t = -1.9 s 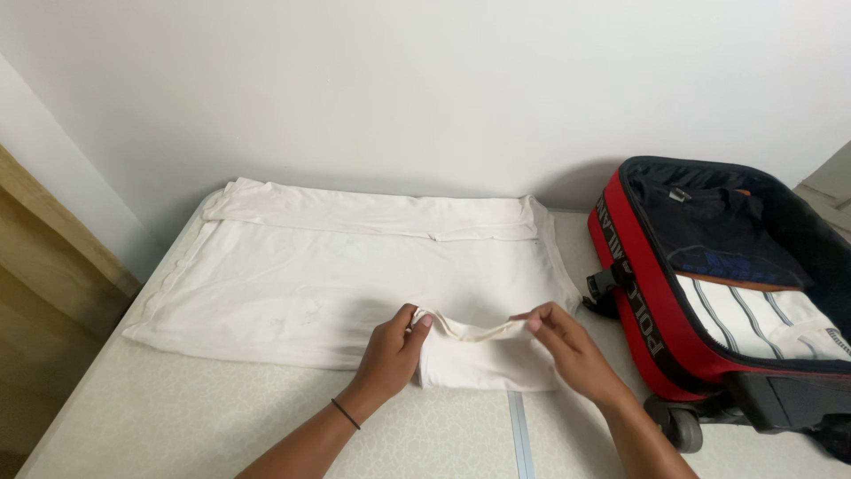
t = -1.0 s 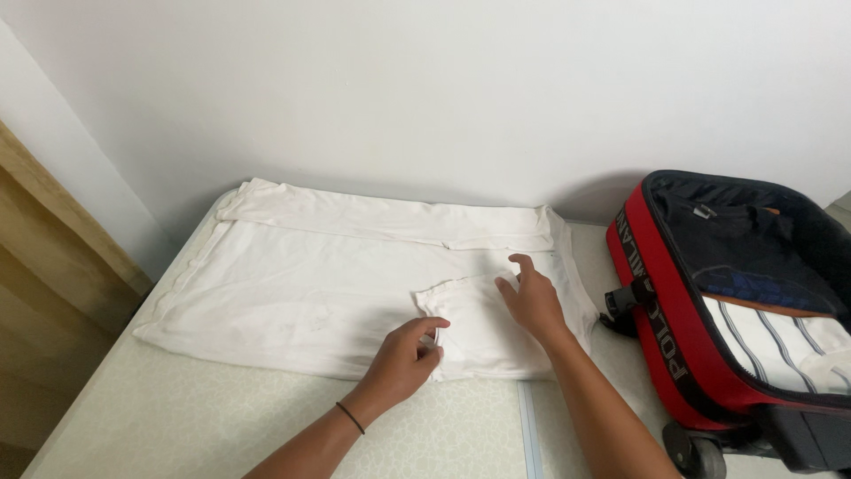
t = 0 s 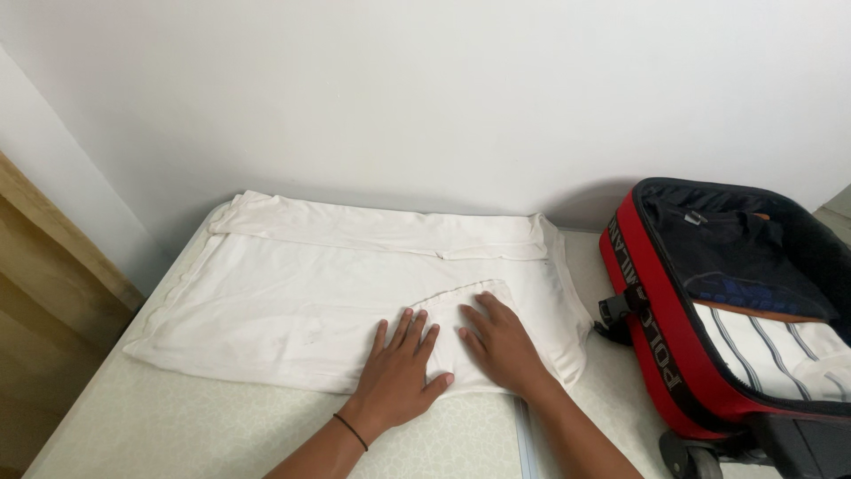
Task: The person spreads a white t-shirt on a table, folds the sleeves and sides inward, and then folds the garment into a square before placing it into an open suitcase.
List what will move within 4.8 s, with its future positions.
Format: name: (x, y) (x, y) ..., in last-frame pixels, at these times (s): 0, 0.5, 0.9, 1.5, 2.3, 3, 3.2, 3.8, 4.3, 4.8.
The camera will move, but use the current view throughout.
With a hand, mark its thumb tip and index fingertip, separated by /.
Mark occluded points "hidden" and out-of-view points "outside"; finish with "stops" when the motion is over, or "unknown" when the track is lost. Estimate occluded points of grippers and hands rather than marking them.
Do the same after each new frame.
left hand: (450, 375)/(433, 328) (453, 378)/(432, 328) (452, 381)/(431, 329) (373, 314)/(360, 295) (201, 320)/(162, 306) (183, 324)/(164, 321) (180, 315)/(143, 317) (159, 327)/(136, 335) (158, 336)/(132, 362) (124, 318)/(94, 317)
right hand: (461, 332)/(464, 307) (497, 325)/(502, 298) (478, 343)/(482, 310) (467, 355)/(469, 322) (466, 356)/(468, 320) (469, 351)/(470, 315) (467, 350)/(469, 315) (471, 352)/(476, 320) (508, 402)/(500, 383) (504, 399)/(507, 397)

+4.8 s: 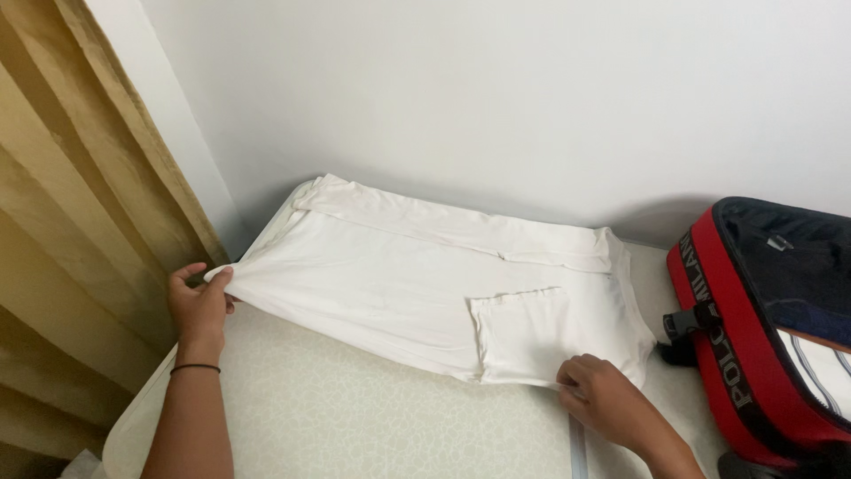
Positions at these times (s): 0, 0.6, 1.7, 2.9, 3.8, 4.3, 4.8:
white t-shirt: (441, 286) (440, 307) (455, 305) (454, 307) (449, 307) stops
left hand: (229, 270)/(205, 267) (211, 253)/(198, 247) (270, 256)/(262, 249) (271, 251)/(253, 246) (376, 300)/(353, 264) (332, 281)/(301, 249) (321, 276)/(292, 249)
right hand: (561, 394)/(564, 394) (564, 393)/(561, 402) (566, 357)/(574, 356) (567, 354)/(573, 354) (476, 355)/(470, 331) (467, 358)/(457, 329) (509, 374)/(504, 334)

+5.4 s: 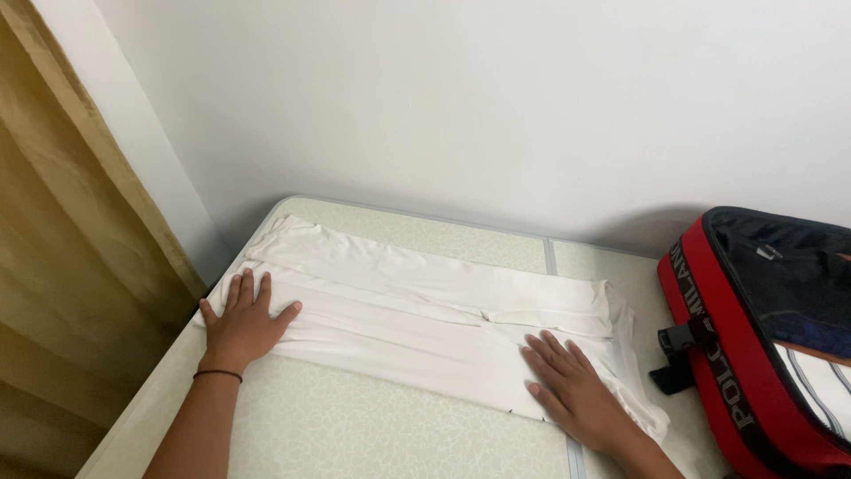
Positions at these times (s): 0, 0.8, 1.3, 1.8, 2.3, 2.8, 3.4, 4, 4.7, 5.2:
white t-shirt: (431, 329) (424, 327) (423, 326) (426, 329) (420, 329) (425, 330) (426, 328) (425, 321) (420, 305) (426, 308)
left hand: (297, 305)/(265, 276) (279, 272)/(285, 268) (280, 257)/(285, 252) (277, 279)/(277, 280) (389, 287)/(376, 260) (389, 286)/(369, 259) (386, 283)/(367, 265) (401, 321)/(385, 281) (389, 295)/(362, 264) (411, 312)/(393, 274)
right hand: (529, 387)/(520, 344) (564, 327)/(550, 307) (572, 319)/(557, 299) (571, 322)/(565, 309) (441, 300)/(444, 274) (528, 295)/(548, 270) (486, 309)/(502, 280) (465, 318)/(482, 290) (468, 298)/(480, 271) (484, 306)/(501, 280)

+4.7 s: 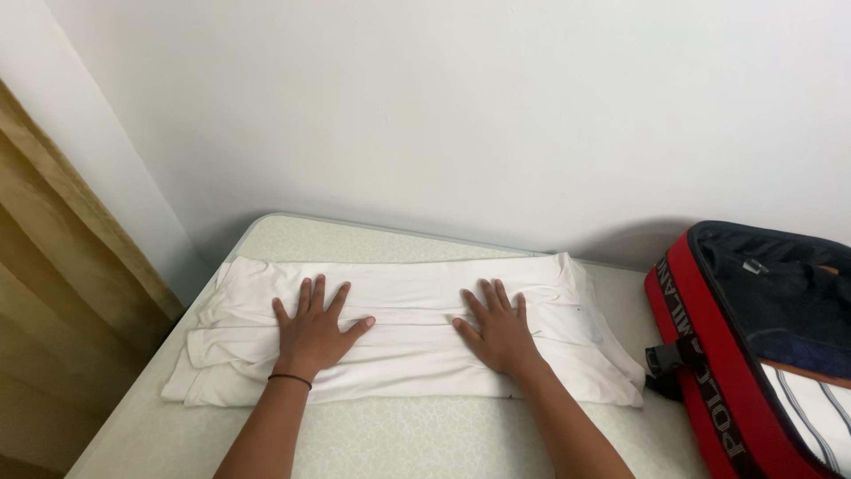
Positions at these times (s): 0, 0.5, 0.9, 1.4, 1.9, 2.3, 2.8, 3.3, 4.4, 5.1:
left hand: (372, 321)/(344, 286) (395, 339)/(376, 297) (398, 338)/(379, 299) (398, 335)/(376, 295) (392, 344)/(370, 304) (353, 338)/(336, 301) (258, 330)/(247, 297) (197, 320)/(188, 302) (209, 318)/(196, 298) (193, 306)/(188, 301)
right hand: (456, 321)/(468, 291) (473, 330)/(491, 301) (473, 325)/(489, 296) (473, 318)/(486, 290) (470, 317)/(481, 287) (421, 329)/(436, 292) (364, 352)/(375, 313) (196, 434)/(224, 372) (196, 430)/(207, 385) (200, 417)/(199, 385)

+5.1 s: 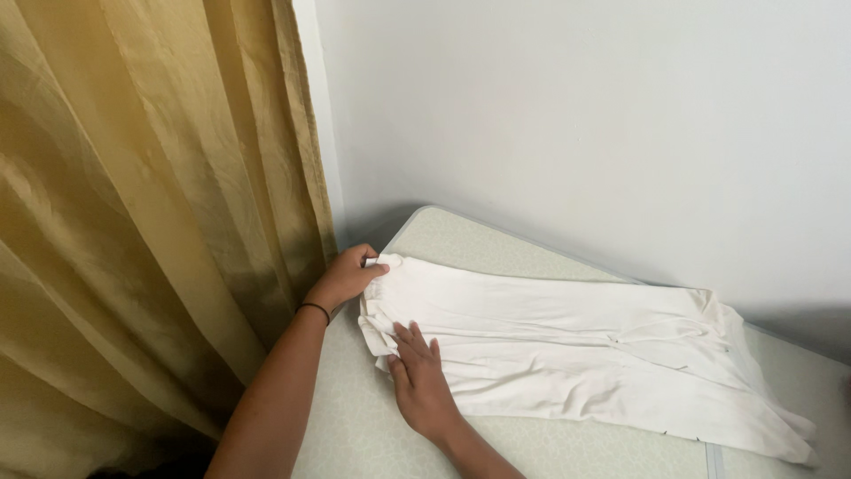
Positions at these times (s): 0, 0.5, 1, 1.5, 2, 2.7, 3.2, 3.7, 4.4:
white t-shirt: (561, 350) (579, 354) (618, 353) (623, 353) (621, 357) (617, 364) (613, 364) (602, 370) (596, 369)
left hand: (387, 269)/(380, 264) (418, 251)/(409, 224) (525, 262)/(516, 239) (570, 286)/(559, 268) (553, 301)/(550, 293) (534, 332)/(531, 306) (531, 335)/(525, 306) (533, 333)/(526, 308) (540, 342)/(529, 310)
right hand: (394, 358)/(390, 333) (445, 341)/(431, 330) (580, 336)/(544, 324) (588, 369)/(590, 359) (594, 373)/(613, 354) (536, 382)/(553, 353) (533, 391)/(549, 357) (598, 353)/(616, 332) (596, 347)/(613, 326)

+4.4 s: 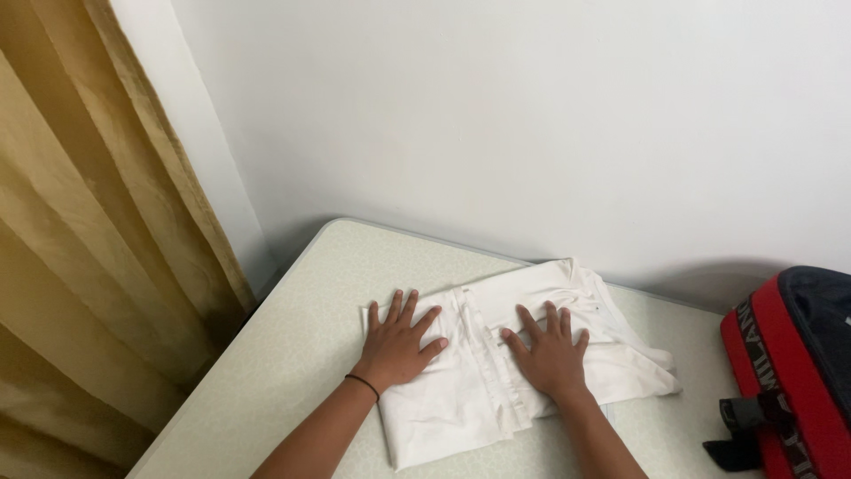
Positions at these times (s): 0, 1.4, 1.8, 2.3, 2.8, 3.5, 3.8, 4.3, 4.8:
white t-shirt: (505, 357) (501, 362) (501, 362) (496, 362) (476, 382) (502, 367) (509, 367) (509, 370) (517, 372)
left hand: (444, 341)/(435, 308) (395, 329)/(380, 320) (392, 329)/(365, 326) (377, 319)/(367, 309) (357, 299)/(366, 288) (463, 258)/(469, 261) (495, 274)/(495, 267) (509, 273)/(499, 270) (518, 282)/(511, 278)
right hand: (505, 334)/(521, 308) outside/(436, 400) outside/(433, 400) (421, 461)/(423, 418) (438, 452)/(420, 432) (542, 373)/(545, 360) (574, 367)/(584, 357) (585, 375)/(589, 378) (595, 388)/(602, 376)

